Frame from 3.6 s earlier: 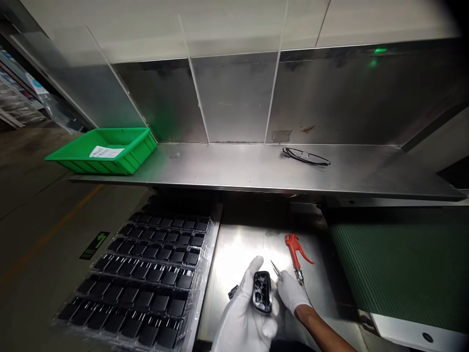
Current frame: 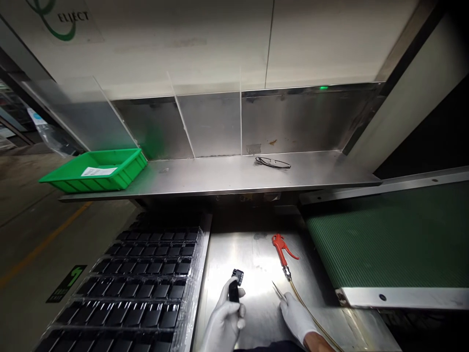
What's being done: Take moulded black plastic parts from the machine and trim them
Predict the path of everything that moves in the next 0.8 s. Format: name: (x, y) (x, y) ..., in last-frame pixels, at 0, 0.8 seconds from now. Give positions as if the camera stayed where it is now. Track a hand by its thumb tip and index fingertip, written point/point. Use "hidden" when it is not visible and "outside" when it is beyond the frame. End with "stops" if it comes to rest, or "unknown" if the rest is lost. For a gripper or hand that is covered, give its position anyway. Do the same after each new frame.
black moulded plastic case: (234, 292) (256, 329)
left hand: (239, 305)/(238, 282) outside/(257, 298)

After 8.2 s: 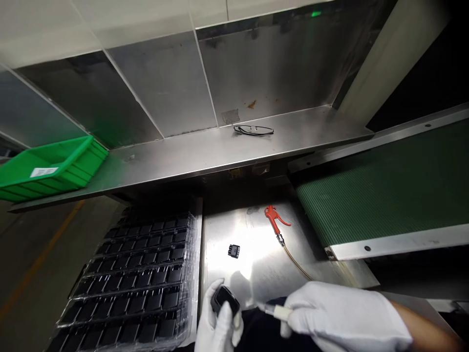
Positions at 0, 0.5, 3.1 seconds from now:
black moulded plastic case: (224, 302) (213, 280) (206, 299)
slim metal trimming knife: (277, 311) hidden (228, 253)
left hand: (227, 297)/(222, 281) (212, 275)/(211, 279) (201, 300)/(219, 270)

